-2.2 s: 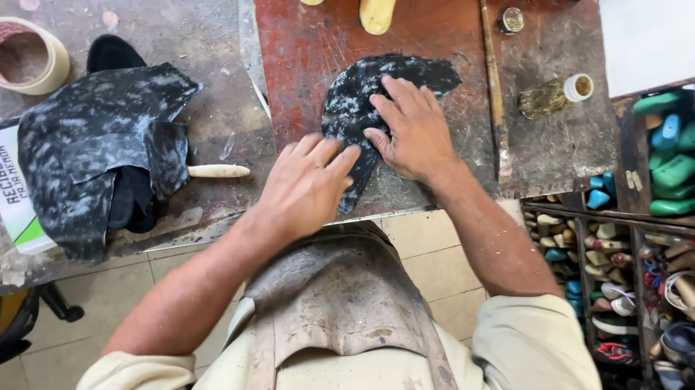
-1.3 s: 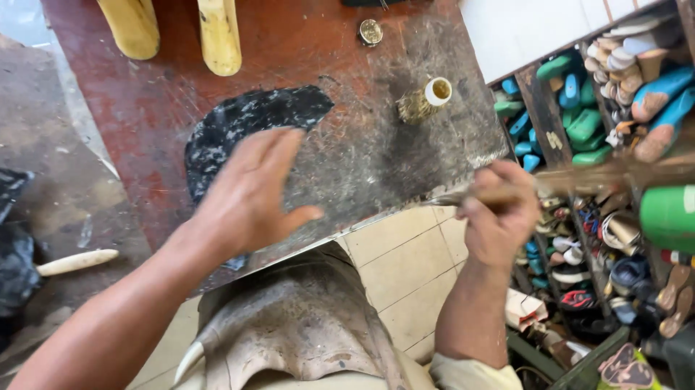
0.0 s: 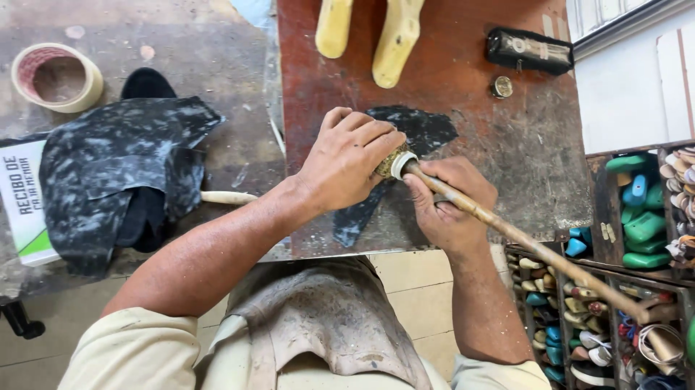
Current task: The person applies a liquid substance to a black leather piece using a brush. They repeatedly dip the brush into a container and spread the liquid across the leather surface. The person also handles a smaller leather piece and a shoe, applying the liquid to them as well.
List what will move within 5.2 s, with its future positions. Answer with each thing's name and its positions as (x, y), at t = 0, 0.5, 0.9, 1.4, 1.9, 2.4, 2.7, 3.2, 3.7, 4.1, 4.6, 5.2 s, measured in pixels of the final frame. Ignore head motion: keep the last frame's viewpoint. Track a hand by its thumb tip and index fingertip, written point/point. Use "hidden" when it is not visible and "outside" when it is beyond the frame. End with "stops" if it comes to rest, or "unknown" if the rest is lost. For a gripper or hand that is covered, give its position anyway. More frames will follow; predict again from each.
long wooden-handled brush: (516, 235) (496, 165) (642, 148) (543, 185) (554, 181) (564, 162) (564, 162) (547, 144) (574, 157) (548, 146) (532, 169) (547, 152)
crusty glue jar with white neck: (395, 163) (348, 125) (321, 75) stops
left hand: (381, 172)/(397, 142) (344, 158)/(345, 101) (333, 99)/(307, 40) (339, 153)/(337, 116) (363, 208)/(365, 163) (362, 208)/(362, 163) stops
right hand: (408, 171)/(421, 166) (472, 150)/(473, 157) (683, 174)/(666, 146) (453, 154)/(467, 150) (459, 146)/(466, 145) (471, 133)/(482, 133) (470, 132)/(481, 131) (456, 117)/(468, 117) (478, 131)/(489, 134) (443, 140)/(460, 141) (411, 141)/(430, 140) (447, 123)/(466, 127)

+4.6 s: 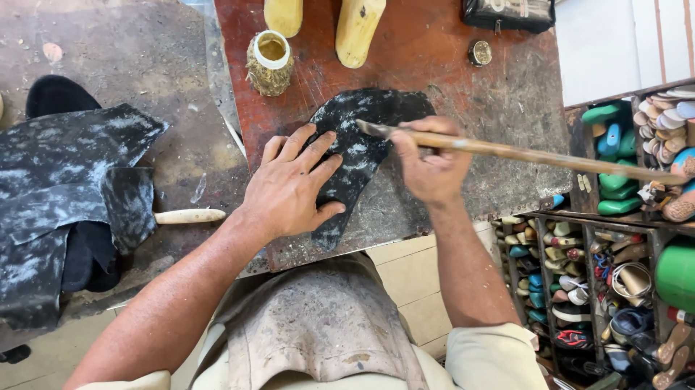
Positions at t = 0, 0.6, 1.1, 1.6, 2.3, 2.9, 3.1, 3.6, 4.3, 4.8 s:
long wooden-handled brush: (523, 155) (536, 129) (542, 144) (558, 149) (560, 133) (530, 130) (529, 142) (565, 151) (532, 124) (413, 147)
crusty glue jar with white neck: (270, 65) (270, 65) (270, 65) (270, 65) (270, 65) (270, 65) (270, 65) (270, 65) (270, 65) (297, 94)
left hand: (340, 208)/(337, 160) (338, 210)/(336, 160) (339, 208)/(336, 159) (340, 209)/(336, 160) (339, 207)/(334, 160) (339, 210)/(335, 161) (339, 209)/(335, 159) (340, 210)/(335, 162) (300, 88)/(230, 12) (302, 117)/(269, 53)
right hand: (389, 130)/(410, 127) (426, 103)/(447, 105) (426, 144)/(435, 144) (445, 132)/(453, 132) (474, 95)/(489, 103) (441, 93)/(456, 94) (428, 107)/(444, 109) (457, 105)/(472, 109) (466, 114)/(471, 105) (334, 119)/(328, 114)

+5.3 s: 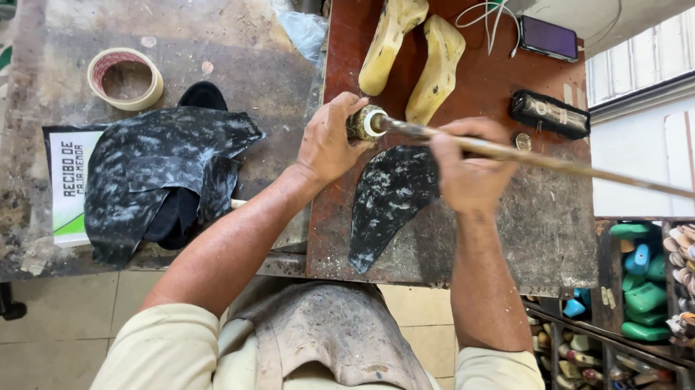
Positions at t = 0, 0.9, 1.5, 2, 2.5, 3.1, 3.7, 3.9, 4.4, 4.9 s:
long wooden-handled brush: (532, 159) (545, 183) (551, 196) (545, 203) (515, 189) (528, 208) (529, 191) (544, 187) (542, 183) (526, 161)
left hand: (368, 148)/(359, 102) (365, 143)/(346, 84) (358, 204)/(370, 168) (354, 216)/(366, 167) (356, 211)/(362, 162) (364, 201)/(369, 167) (358, 203)/(375, 159) (357, 205)/(372, 157) (354, 207)/(369, 157) (355, 209)/(363, 153)

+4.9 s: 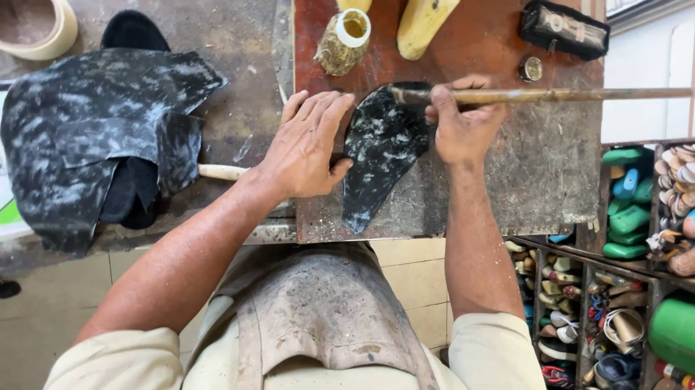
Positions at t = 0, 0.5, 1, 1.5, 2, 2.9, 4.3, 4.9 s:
long wooden-handled brush: (543, 95) (507, 115) (502, 140) (497, 150) (484, 190) (455, 284) (530, 222) (535, 145)
left hand: (344, 164)/(349, 98) (346, 168)/(348, 91) (343, 175)/(349, 93) (328, 174)/(355, 112) (327, 163)/(353, 113) (350, 209)/(361, 124) (348, 217)/(356, 123) (347, 218)/(353, 122)
right hand: (435, 84)/(446, 88) (389, 106)/(405, 106) (398, 127)/(413, 128) (404, 150)/(419, 149) (388, 200)/(401, 194) (410, 201)/(414, 213) (409, 168)/(419, 180) (421, 115)/(430, 119)

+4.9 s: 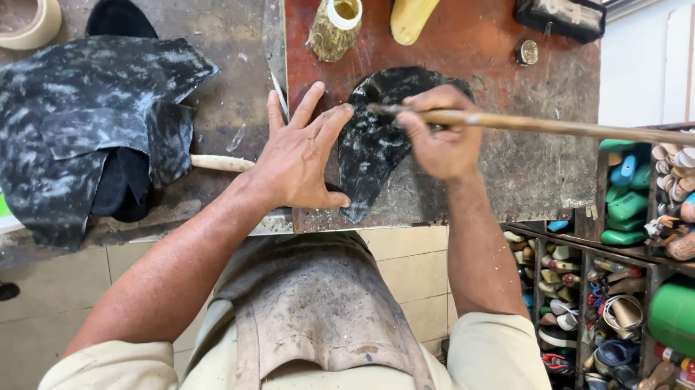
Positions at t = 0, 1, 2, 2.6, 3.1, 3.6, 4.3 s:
long wooden-handled brush: (532, 125) (479, 227) (498, 225) (508, 227) (506, 218) (473, 158) (462, 156)
left hand: (344, 207)/(348, 108) (334, 197)/(344, 102) (327, 174)/(351, 110) (349, 201)/(357, 114) (370, 174)/(360, 107) stops
right hand: (416, 98)/(425, 103) (367, 190)/(377, 193) (444, 218)/(459, 217) (458, 215)/(474, 211) (446, 232)/(443, 223) (402, 218)/(424, 229) (388, 200)/(408, 206)

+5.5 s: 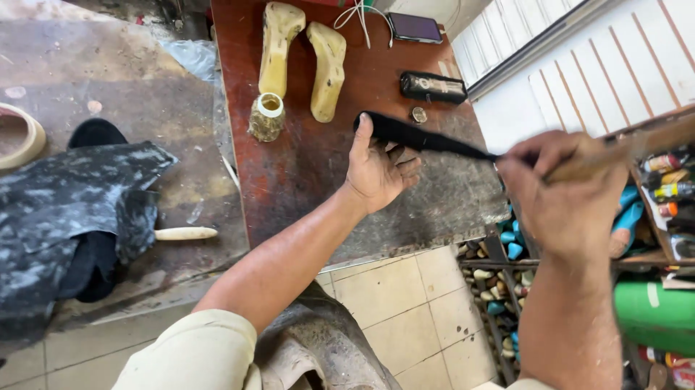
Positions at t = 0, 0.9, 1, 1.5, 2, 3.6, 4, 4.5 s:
curved black mottled leather piece: (421, 139) (498, 165) (489, 166) (478, 173) stops
long wooden-handled brush: (586, 166) (527, 240) (503, 234) (513, 271) (543, 243) (523, 300) (525, 300) (515, 263)
left hand: (364, 122)/(397, 143) (487, 112)/(501, 126) (484, 115)/(490, 128) (522, 135)/(500, 103) (525, 300)/(529, 255) (389, 280)/(399, 226) (333, 236)/(295, 185) (402, 231)/(375, 185)
right hand: (510, 158)/(534, 170) (520, 246)/(526, 253) (508, 255)/(511, 254) (496, 276)/(499, 285) (488, 261)/(486, 261) (544, 308)/(518, 280) (558, 310)/(540, 299) (517, 255)/(524, 270)

